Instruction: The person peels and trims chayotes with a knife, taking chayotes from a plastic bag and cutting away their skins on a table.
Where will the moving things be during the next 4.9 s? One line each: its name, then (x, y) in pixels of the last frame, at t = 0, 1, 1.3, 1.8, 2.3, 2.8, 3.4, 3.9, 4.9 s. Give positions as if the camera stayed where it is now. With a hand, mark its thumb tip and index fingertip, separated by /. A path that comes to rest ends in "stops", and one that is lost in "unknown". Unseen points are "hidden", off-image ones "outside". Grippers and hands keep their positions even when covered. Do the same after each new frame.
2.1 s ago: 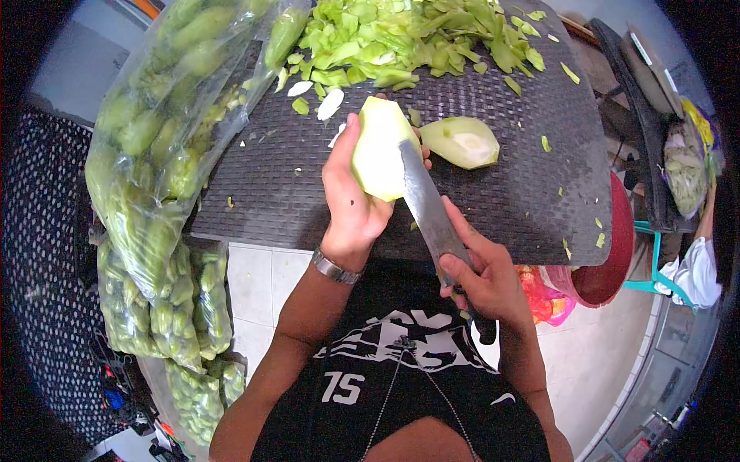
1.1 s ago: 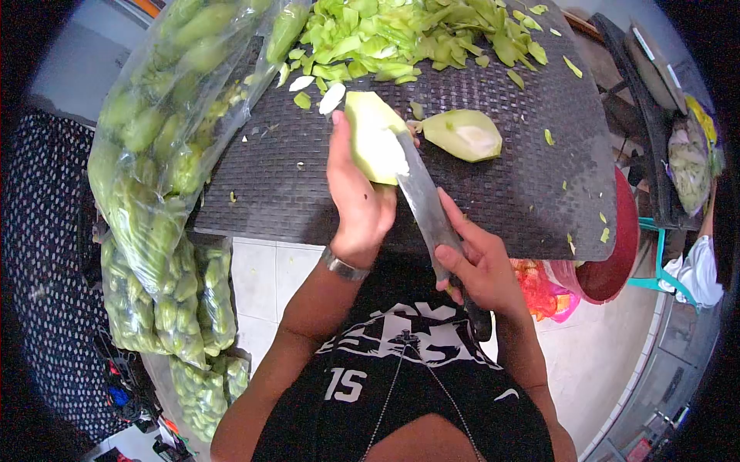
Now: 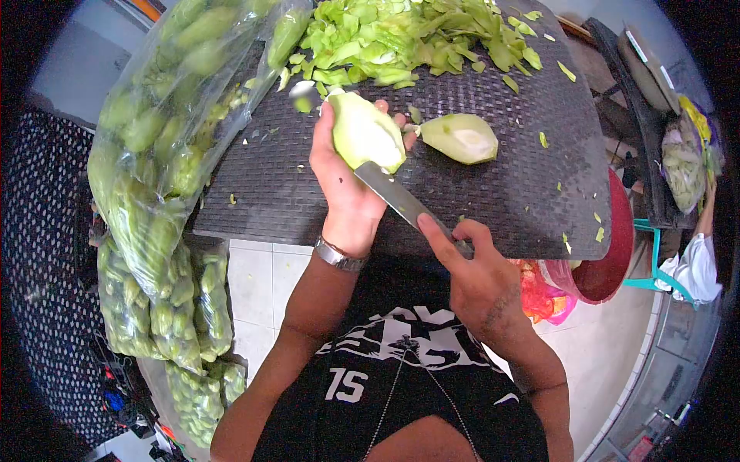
large knife with black handle: (419, 215) (409, 216) (410, 209) (462, 226) (433, 226) (436, 225) (441, 241) (437, 230) (419, 204)
peeled chayote half: (368, 134) (348, 147) (349, 153) (329, 134) (345, 143) (365, 147) (380, 151) (365, 136) (347, 135)
left hand: (321, 107)/(360, 95) (302, 128)/(329, 101) (292, 143)/(325, 112) (292, 114)/(319, 97) (308, 107)/(346, 95) (333, 101)/(378, 93) (358, 104)/(392, 108) (322, 103)/(356, 92) (294, 113)/(342, 95)
right hand: (463, 266)/(424, 224) (453, 273)/(423, 215) (445, 265)/(417, 205) (454, 228)/(448, 204) (438, 249)/(439, 188) (437, 252)/(436, 196) (441, 259)/(437, 207) (436, 244)/(429, 194) (462, 247)/(427, 207)

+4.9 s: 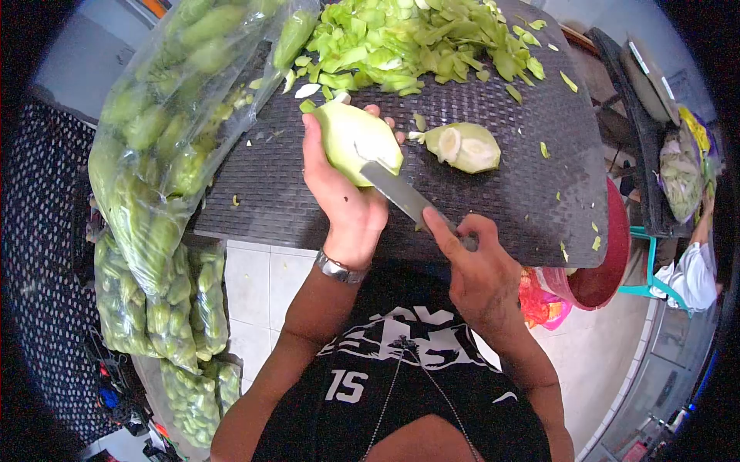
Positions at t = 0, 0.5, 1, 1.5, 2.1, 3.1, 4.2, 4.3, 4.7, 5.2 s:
large knife with black handle: (423, 211) (478, 192) (476, 167) (462, 221) (475, 229) (540, 210) (487, 208) (474, 223) (470, 237) (471, 227)
peeled chayote half: (356, 142) (344, 142) (348, 146) (282, 82) hidden hidden hidden hidden hidden hidden
peeled chayote half: (467, 148) (467, 148) (467, 148) (467, 148) (467, 148) (467, 148) (414, 126) (406, 123) (411, 124) (419, 138)
left hand: (304, 118)/(352, 102) (314, 113)/(338, 95) (310, 115)/(344, 102) (265, 69)/(271, 59) (568, 126)/(559, 106) (452, 125)/(418, 107) (378, 88)/(422, 93) (365, 87)/(416, 84) (369, 80)/(421, 88) (384, 90)/(431, 101)
right hand: (463, 254)/(432, 215) (482, 210)/(483, 169) (484, 193)/(477, 161) (466, 228)/(467, 218) (474, 225)/(471, 225) (545, 198)/(537, 200) (483, 218)/(491, 177) (472, 241)/(487, 181) (470, 255)/(483, 194) (465, 242)/(479, 185)

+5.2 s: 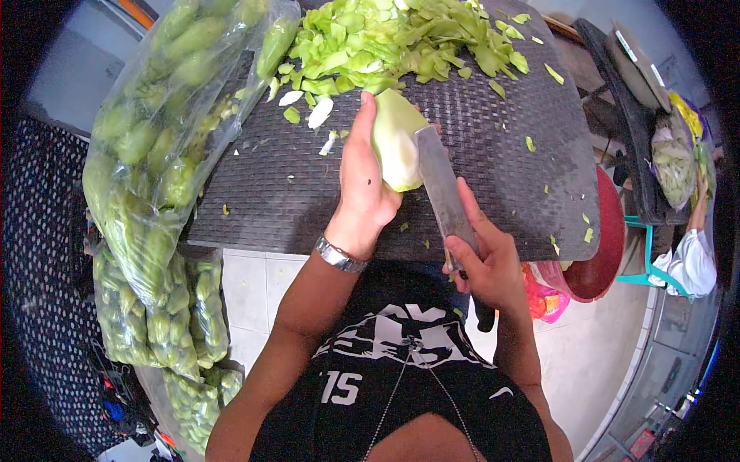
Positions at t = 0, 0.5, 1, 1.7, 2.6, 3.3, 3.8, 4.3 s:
large knife with black handle: (454, 225) (467, 216) (457, 227) (448, 225) (435, 205) (425, 202) (415, 200) (416, 198)
peeled chayote half: (399, 140) (398, 147) (394, 136) (388, 134) (377, 124) (376, 137) (371, 145) (368, 140)
left hand: (359, 95)/(408, 102) (370, 94)/(420, 115) (350, 92)/(407, 101) (336, 110)/(397, 101) (330, 98)/(372, 82) (316, 122)/(358, 93) (306, 141)/(354, 105) (334, 118)/(352, 101)
right hand: (449, 240)/(461, 183) (467, 238)/(466, 178) (458, 250)/(459, 191) (445, 242)/(449, 186) (476, 256)/(437, 210) (459, 250)/(425, 204) (443, 250)/(412, 200) (447, 256)/(417, 198)

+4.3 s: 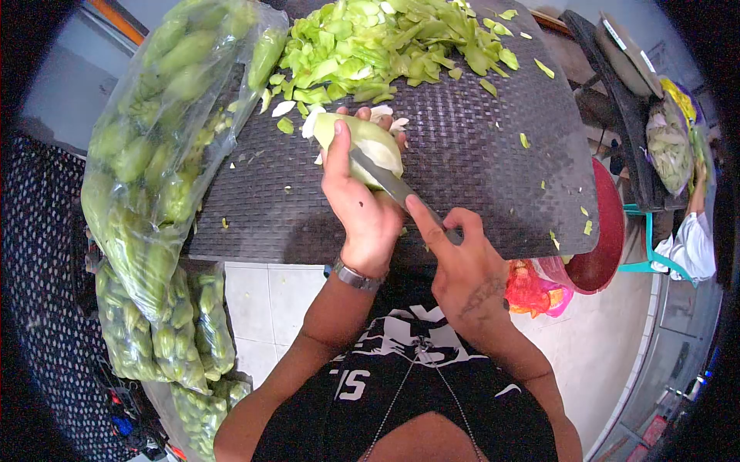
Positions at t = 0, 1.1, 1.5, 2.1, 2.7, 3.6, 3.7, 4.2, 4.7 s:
large knife with black handle: (413, 202) (516, 234) (514, 220) (520, 177) (539, 238) (508, 234) (515, 237) (511, 240) (494, 228)
peeled chayote half: (362, 148) (367, 174) (337, 174) (328, 167) (627, 130) hidden hidden hidden hidden
whole green chayote: (265, 59) (265, 59) (265, 59) (265, 59) (265, 59) (265, 59) (265, 59) (257, 54) (227, 99)
pale oval chayote seed piece: hidden (438, 214) (438, 212) (404, 113) stops
left hand: (327, 128)/(344, 110) (383, 185)/(387, 164) (350, 183)/(357, 166) (335, 175)/(344, 157) (605, 83)/(616, 99) (254, 64)/(253, 60) (257, 70)/(255, 65) (251, 78)/(240, 74) (211, 118)/(202, 115)
right hand: (446, 258)/(414, 203) (539, 244)/(519, 225) (530, 231)/(508, 210) (533, 197)/(520, 166) (537, 250)/(542, 237) (512, 231)/(511, 232) (518, 235)/(516, 235) (514, 241)/(513, 242) (496, 230)/(494, 228)

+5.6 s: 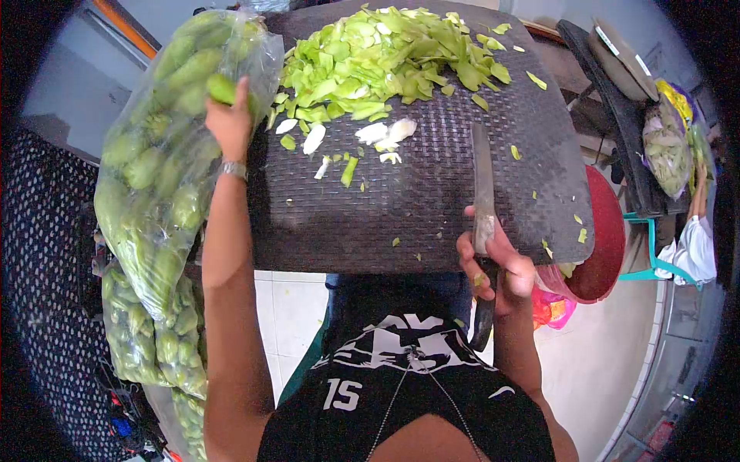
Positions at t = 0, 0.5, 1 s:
large knife with black handle: (484, 231) (534, 164) (525, 161)
whole green chayote: (229, 92) (291, 144) (343, 185)
left hand: (245, 81)/(224, 95) (298, 126)/(317, 120) (361, 195)/(368, 167)
right hand: (498, 236)/(469, 207) (489, 169)/(477, 164) (516, 148)/(491, 180)

